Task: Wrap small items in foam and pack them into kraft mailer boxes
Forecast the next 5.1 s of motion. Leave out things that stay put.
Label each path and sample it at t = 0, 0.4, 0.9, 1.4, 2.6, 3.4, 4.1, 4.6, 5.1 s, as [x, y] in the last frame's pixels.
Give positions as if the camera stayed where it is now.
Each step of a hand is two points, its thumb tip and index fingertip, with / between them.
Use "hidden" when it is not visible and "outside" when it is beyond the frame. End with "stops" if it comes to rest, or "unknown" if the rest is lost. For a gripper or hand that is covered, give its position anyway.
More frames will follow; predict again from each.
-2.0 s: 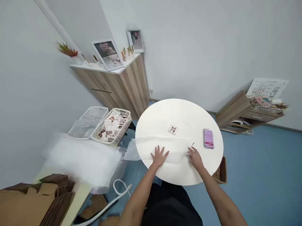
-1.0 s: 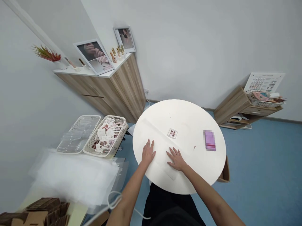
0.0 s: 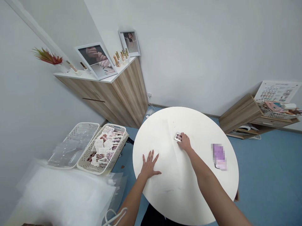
white foam sheet: [163, 158] [165, 156] [163, 157] [164, 157] [165, 160] [165, 161] [166, 168] [166, 164] [165, 158]
small clear case of press-on nails: [178, 137] [170, 151] [163, 166] [164, 174] hidden hidden hidden hidden hidden
right hand: [178, 142]/[180, 134] [172, 156]/[171, 146] [166, 174]/[164, 162] [176, 190]/[172, 191] [170, 177]/[165, 168] [168, 166]/[169, 163] [172, 182]/[166, 171] [168, 171]/[167, 167] [168, 160]/[168, 155]

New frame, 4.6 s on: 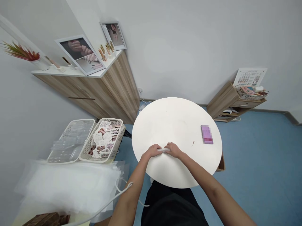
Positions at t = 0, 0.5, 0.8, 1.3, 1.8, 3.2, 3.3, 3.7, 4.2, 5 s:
white foam sheet: [163, 146] [162, 142] [163, 143] [164, 147] [160, 142] [159, 142] [159, 141] [162, 139] [162, 138] [163, 136]
left hand: [162, 152]/[162, 150] [157, 148]/[159, 139] [160, 151]/[164, 142] [162, 153]/[164, 150] [162, 151]/[165, 143] [155, 149]/[153, 146] unknown
right hand: [165, 152]/[164, 149] [165, 143]/[164, 140] [164, 150]/[163, 142] [169, 151]/[166, 148] [167, 142]/[166, 139] [167, 157]/[162, 146] [167, 157]/[162, 146] [169, 156]/[163, 144] [168, 143]/[162, 137] [172, 142]/[168, 136]

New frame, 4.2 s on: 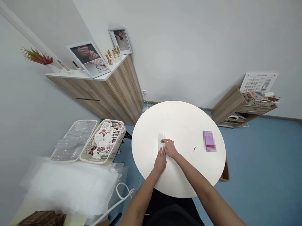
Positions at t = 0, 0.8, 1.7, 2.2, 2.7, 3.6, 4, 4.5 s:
white foam sheet: [162, 142] [163, 140] [162, 137] [163, 131] stops
kraft mailer box: hidden hidden hidden outside outside [57, 222] outside [81, 174]
left hand: [165, 158]/[168, 148] [161, 145]/[164, 141] [160, 150]/[163, 140] [157, 146]/[159, 139] [101, 200]/[102, 191] unknown
right hand: [168, 148]/[162, 142] [172, 147]/[168, 140] [166, 149]/[161, 139] [169, 143]/[163, 135] [133, 156]/[128, 152] outside outside [35, 222]/[29, 222]

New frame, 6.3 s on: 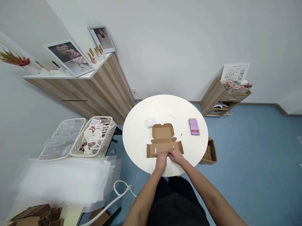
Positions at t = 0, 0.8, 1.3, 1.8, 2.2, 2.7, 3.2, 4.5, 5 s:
left hand: [165, 156]/[169, 152] [165, 154]/[168, 154] [166, 153]/[166, 139] [165, 155]/[165, 141] [166, 156]/[166, 142] [166, 158]/[165, 142] [166, 159]/[165, 143] [168, 155]/[172, 140] [158, 149]/[157, 144]
right hand: [170, 154]/[169, 155] [172, 136]/[171, 136] [172, 138]/[172, 138] [174, 146]/[170, 143] [177, 149]/[177, 148] [174, 150]/[173, 147] [183, 142]/[180, 146] [171, 156]/[170, 140] [172, 156]/[170, 139]

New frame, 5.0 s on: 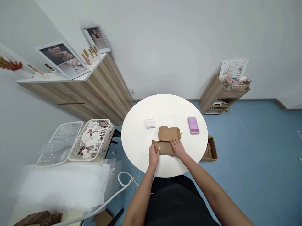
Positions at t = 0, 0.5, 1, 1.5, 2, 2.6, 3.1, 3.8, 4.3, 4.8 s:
left hand: [158, 150]/[157, 144] [158, 151]/[158, 150] [157, 146]/[158, 141] [154, 147]/[151, 144] [162, 147]/[161, 149] [166, 148]/[162, 145] [159, 148]/[160, 145] [149, 138]/[145, 133] [154, 150]/[146, 136] [154, 149]/[145, 135]

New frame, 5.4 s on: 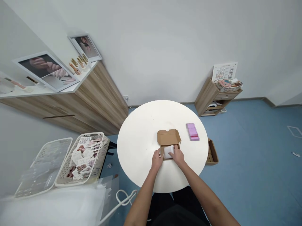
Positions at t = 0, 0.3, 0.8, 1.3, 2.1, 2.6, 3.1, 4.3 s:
kraft mailer box: [169, 144] [169, 144] [170, 144] [170, 149] [171, 159] [171, 154] [170, 151] [170, 151]
left hand: [160, 155]/[160, 148] [160, 149]/[156, 144] [162, 137]/[157, 133] [163, 144]/[163, 141] [163, 173]/[164, 160] [163, 161]/[162, 154] [162, 147]/[160, 150] [160, 150]/[162, 151]
right hand: [171, 152]/[173, 148] [176, 144]/[178, 143] [177, 133]/[179, 133] [181, 141]/[178, 139] [184, 170]/[179, 156] [184, 158]/[181, 150] [179, 146]/[178, 146] [181, 149]/[177, 146]

